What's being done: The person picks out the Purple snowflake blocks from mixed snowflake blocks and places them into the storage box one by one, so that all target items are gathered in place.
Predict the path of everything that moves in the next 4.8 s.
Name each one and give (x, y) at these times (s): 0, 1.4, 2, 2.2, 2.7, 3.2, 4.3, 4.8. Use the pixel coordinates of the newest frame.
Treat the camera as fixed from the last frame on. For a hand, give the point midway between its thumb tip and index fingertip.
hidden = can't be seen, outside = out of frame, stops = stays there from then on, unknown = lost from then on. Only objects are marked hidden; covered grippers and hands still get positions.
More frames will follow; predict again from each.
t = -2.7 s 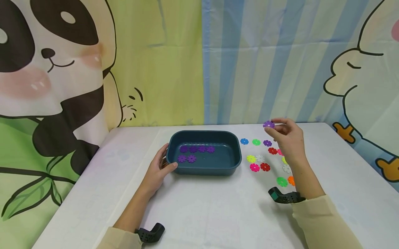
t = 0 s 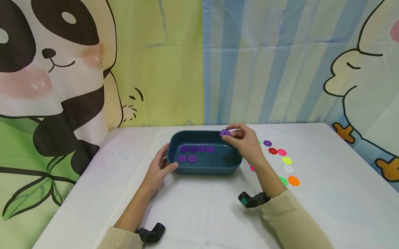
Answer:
purple snowflake block: (224, 133) (202, 148) (201, 157) (202, 159) stops
right hand: (223, 132) (198, 149) (198, 158) (199, 159) (201, 157) (203, 150) (222, 128) (232, 124)

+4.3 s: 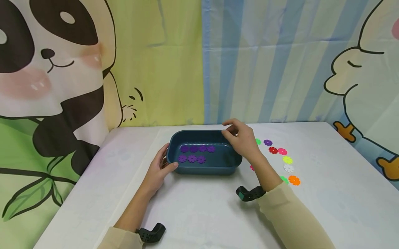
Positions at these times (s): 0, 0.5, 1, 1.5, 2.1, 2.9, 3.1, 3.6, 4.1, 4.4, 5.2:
right hand: (222, 128) (232, 124) (242, 121) (250, 120) (257, 122) (265, 131) (265, 135) (269, 142) stops

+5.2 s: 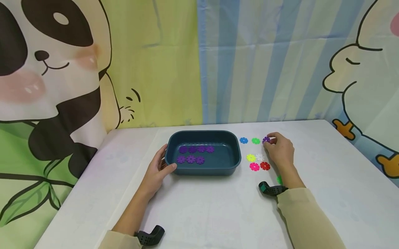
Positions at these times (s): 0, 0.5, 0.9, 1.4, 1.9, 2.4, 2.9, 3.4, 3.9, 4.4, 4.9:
purple snowflake block: (266, 140) (269, 134) (270, 131) (268, 129) (267, 126) (265, 123) (262, 122) (257, 121) (253, 122) (246, 125) (240, 127)
right hand: (266, 140) (269, 133) (270, 130) (269, 127) (268, 124) (266, 122) (263, 120) (257, 119) (253, 120) (246, 123) (240, 125)

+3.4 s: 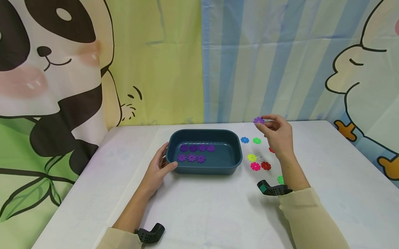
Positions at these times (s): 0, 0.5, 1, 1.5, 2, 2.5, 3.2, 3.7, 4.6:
purple snowflake block: (259, 121) (255, 121) (248, 124) (242, 126) (230, 131) (215, 140) (209, 147) (210, 153) (210, 159)
right hand: (259, 119) (255, 119) (248, 122) (241, 125) (229, 131) (213, 141) (206, 149) (207, 154) (209, 155)

